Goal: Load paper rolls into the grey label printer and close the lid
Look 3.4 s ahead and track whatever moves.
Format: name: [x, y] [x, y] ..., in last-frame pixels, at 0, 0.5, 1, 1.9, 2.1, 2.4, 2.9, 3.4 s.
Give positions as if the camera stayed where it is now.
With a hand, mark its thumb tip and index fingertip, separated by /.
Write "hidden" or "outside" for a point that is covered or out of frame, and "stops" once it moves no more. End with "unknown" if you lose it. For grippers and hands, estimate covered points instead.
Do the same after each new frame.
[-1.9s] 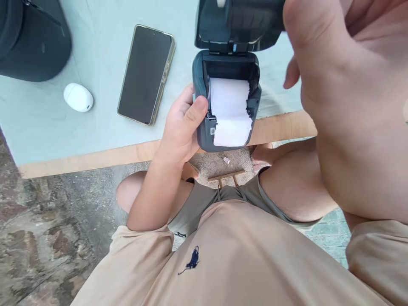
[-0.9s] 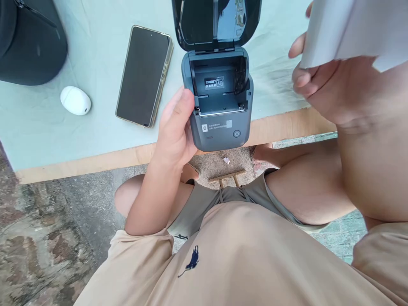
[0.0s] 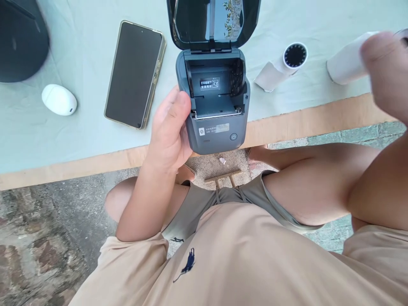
grey label printer: [213, 97] [218, 94] [213, 102] [214, 98] [219, 100] [218, 99] [214, 106] [216, 104]
paper roll with narrow core: [358, 58] [299, 71] [252, 81] [219, 107] [223, 107] [225, 111] [220, 147] [222, 143]
left hand: [185, 83]/[211, 73] [193, 84]/[212, 80] [184, 85]/[208, 79] [215, 122]/[205, 87] [222, 132]/[207, 80] [222, 142]/[205, 77] [203, 121]/[203, 76] [176, 88]/[204, 70]

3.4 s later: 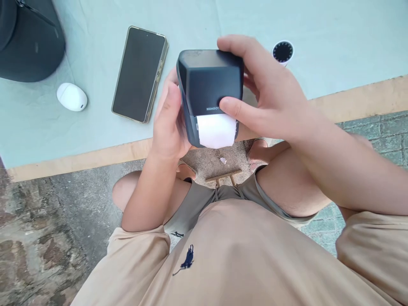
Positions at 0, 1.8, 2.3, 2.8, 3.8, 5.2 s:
paper roll with wide black core: [281, 54] [281, 54] [281, 54] [281, 54] hidden [219, 100]
paper roll with narrow core: [217, 130] hidden hidden [322, 34] stops
left hand: [175, 79]/[201, 66] [197, 103]/[197, 65] [199, 92]/[206, 66] [198, 93]/[204, 65] [197, 94]/[200, 64] [213, 132]/[199, 66]

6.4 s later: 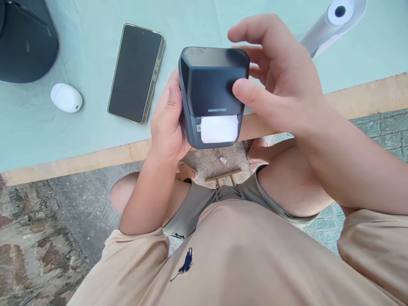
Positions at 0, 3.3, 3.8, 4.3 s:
grey label printer: [214, 96] [215, 98] [211, 101] [210, 104]
paper roll with wide black core: [219, 128] [264, 70] stops
paper roll with narrow core: [326, 29] [342, 29] [216, 75] [216, 92]
left hand: [177, 74]/[204, 70] [198, 92]/[205, 65] [184, 95]/[202, 72] [196, 93]/[204, 71]

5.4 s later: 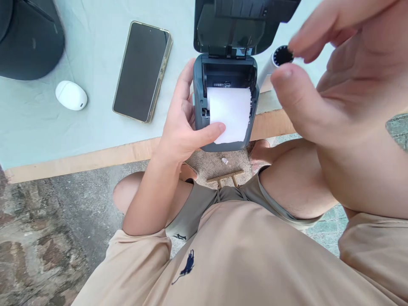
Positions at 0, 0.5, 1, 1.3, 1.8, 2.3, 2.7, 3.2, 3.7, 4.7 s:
paper roll with narrow core: [229, 106] [232, 107] [237, 109] [237, 122] [238, 128] [240, 130] [228, 138] [225, 142] [230, 132] [227, 94]
left hand: [224, 126]/[207, 61] [222, 135]/[203, 55] [223, 149]/[205, 55] [219, 150]/[210, 53] [216, 155]/[200, 54] [226, 156]/[211, 54] [205, 116]/[196, 60] [217, 118]/[204, 63] [186, 81]/[202, 54] [194, 84]/[205, 58]

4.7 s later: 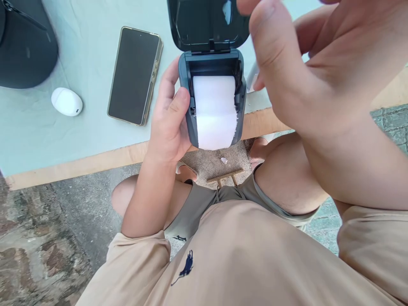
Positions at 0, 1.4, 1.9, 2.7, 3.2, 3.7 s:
paper roll with wide black core: [253, 78] [253, 78] [263, 64] [213, 78] [213, 89] [202, 104]
paper roll with narrow core: [214, 95] [321, 19] [326, 14] stops
left hand: [183, 86]/[193, 60] [189, 84]/[196, 62] [191, 82]/[198, 64] [189, 82]/[195, 65] [191, 91]/[195, 65] [204, 105]/[195, 68]
right hand: [246, 28]/[223, 32] [307, 51]/outside [248, 84]/[252, 46] [230, 82]/[208, 61] [224, 92]/[216, 71] [223, 125]/[214, 122]

